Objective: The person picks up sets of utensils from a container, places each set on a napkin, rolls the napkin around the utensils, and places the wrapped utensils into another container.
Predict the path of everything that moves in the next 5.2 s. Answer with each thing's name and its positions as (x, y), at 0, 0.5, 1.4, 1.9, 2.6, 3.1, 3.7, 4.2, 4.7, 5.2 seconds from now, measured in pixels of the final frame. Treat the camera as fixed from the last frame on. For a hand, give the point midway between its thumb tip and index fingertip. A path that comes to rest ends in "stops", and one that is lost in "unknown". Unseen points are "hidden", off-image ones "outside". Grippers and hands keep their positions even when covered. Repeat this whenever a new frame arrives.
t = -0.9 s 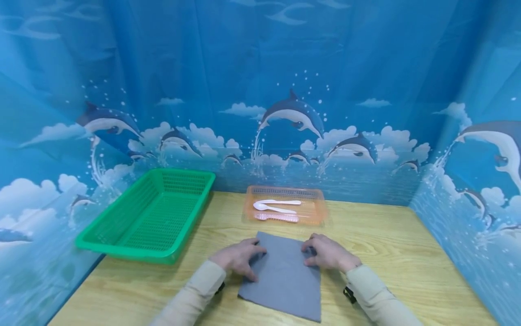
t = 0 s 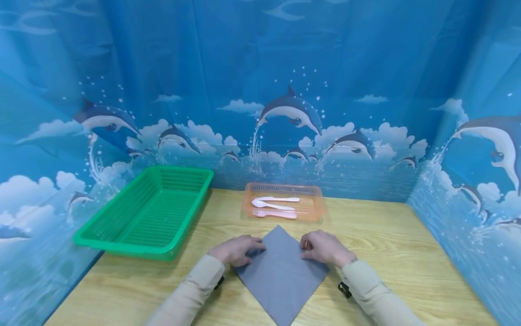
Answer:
white plastic fork: (274, 214) (274, 214) (274, 214) (274, 214) (273, 213) (272, 212) (273, 210) (276, 205) (291, 200) (289, 215)
left hand: (258, 257) (262, 253) (251, 212) stops
right hand: (301, 255) (295, 250) (288, 217) (279, 211) (275, 218) (274, 220) (271, 219) (271, 212) (286, 203) (283, 216)

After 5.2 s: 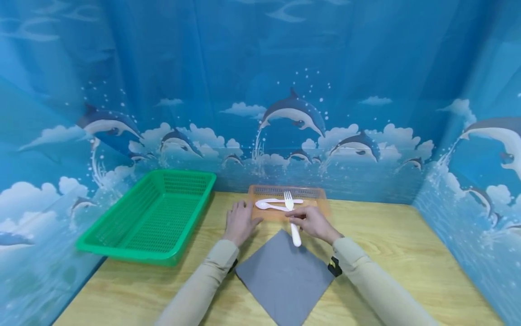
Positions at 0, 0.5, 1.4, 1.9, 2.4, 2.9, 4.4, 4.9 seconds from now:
white plastic fork: (292, 218) (289, 240) (285, 249) stops
left hand: (257, 212) (270, 242) (268, 268) (269, 264) (269, 265) (269, 264) (263, 228) (258, 214)
right hand: (287, 219) (284, 240) (279, 249) (277, 249) (279, 251) (279, 251) (287, 212) (286, 212)

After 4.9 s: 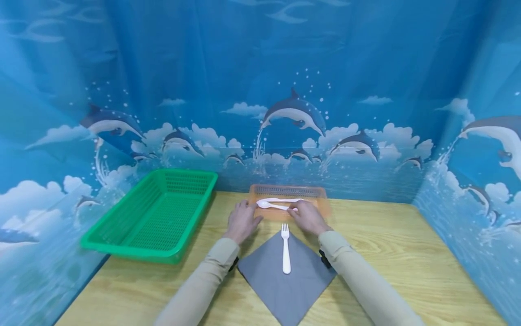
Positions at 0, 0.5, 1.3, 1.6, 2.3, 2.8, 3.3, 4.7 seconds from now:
white plastic spoon: (277, 206) (277, 207) (278, 207) (278, 207) (280, 207) (290, 201) (295, 195) (305, 211)
right hand: (287, 211) (285, 215) (282, 214) (285, 216) (286, 216) (290, 204) (298, 201) (298, 225)

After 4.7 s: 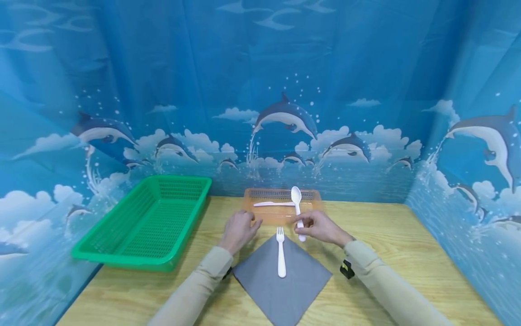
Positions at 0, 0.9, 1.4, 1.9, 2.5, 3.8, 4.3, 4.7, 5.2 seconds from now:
white plastic spoon: (299, 214) (295, 239) (293, 246) (290, 246) (290, 251) stops
left hand: (257, 222) (268, 253) (267, 263) (266, 267) (266, 267) (266, 267) (266, 267) (266, 268) (272, 261)
right hand: (292, 228) (290, 258) (287, 263) (284, 260) (284, 261) (286, 260) (286, 260) (287, 253) (288, 248)

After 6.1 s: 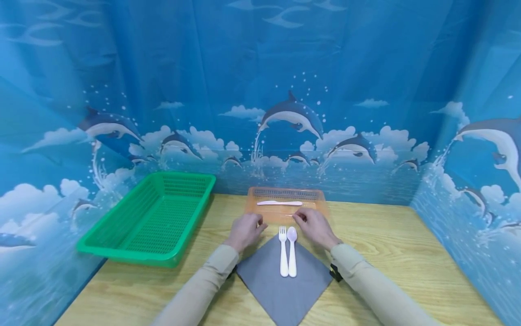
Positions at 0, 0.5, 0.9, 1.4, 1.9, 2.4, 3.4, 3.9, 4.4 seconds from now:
white plastic knife: (279, 203) (279, 203) (279, 203) (279, 203) (280, 202) (280, 204) (287, 205) (293, 200) (291, 207)
left hand: (264, 228) (258, 212) (259, 214) (259, 216) (258, 217) (259, 216) (258, 217) (258, 216) (257, 211)
right hand: (293, 218) (294, 209) (293, 209) (291, 204) (290, 204) (290, 206) (291, 213) (292, 204) (287, 212)

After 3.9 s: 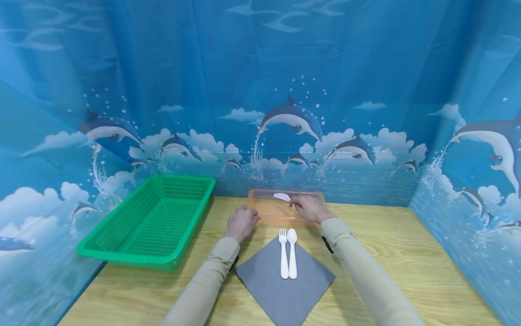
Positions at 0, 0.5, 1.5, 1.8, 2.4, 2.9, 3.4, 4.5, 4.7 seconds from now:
white plastic knife: (293, 202) (291, 209) (283, 237) (278, 248) (272, 249) (274, 251) stops
left hand: (258, 218) (257, 213) (262, 255) (258, 270) (256, 274) (256, 274) (256, 273) (261, 266) (263, 256)
right hand: (292, 205) (287, 213) (277, 243) (274, 256) (267, 256) (269, 257) (270, 256) (289, 239) (297, 237)

